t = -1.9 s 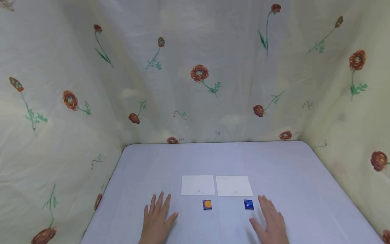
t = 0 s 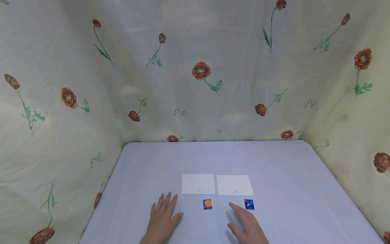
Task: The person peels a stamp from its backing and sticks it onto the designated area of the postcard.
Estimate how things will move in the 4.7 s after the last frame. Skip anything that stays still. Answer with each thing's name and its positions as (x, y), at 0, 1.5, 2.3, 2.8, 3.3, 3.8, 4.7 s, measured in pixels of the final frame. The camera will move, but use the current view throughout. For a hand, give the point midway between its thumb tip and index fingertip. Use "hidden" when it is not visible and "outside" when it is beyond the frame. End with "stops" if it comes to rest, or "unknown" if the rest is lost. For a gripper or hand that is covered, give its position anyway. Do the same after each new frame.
left hand: (189, 198) (190, 194) (191, 189) (192, 189) (193, 186) stops
right hand: (233, 207) (220, 203) (218, 201) (218, 201) (217, 201) (215, 198) (214, 199)

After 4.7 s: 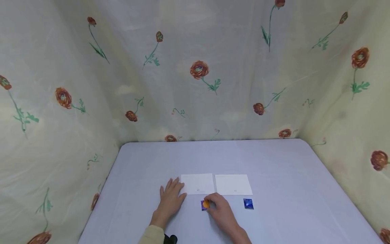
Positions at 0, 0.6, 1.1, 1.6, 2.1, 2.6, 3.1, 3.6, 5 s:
purple stamp with an orange circle: (206, 205) (206, 205) (207, 206) (207, 205) (206, 202) (207, 201) (207, 200) (207, 203) (208, 188)
right hand: (213, 199) (212, 199) (213, 200) (214, 198) (213, 197) (214, 193) (215, 193) (214, 194) (216, 180)

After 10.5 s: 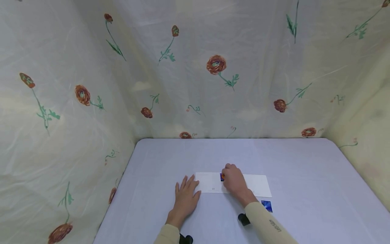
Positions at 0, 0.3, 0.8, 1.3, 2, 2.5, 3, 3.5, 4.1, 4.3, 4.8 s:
right hand: (230, 172) (230, 172) (230, 174) (228, 176) (229, 176) (229, 175) (229, 179) stops

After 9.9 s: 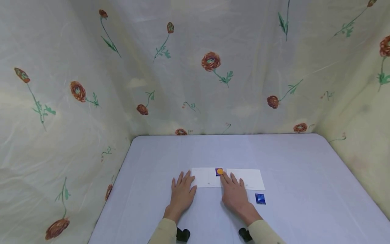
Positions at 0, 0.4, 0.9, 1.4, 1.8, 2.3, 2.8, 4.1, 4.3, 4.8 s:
left hand: (202, 177) (203, 177) (203, 177) (203, 177) (203, 177) (203, 177) (203, 177) (204, 178) (207, 178) (212, 178)

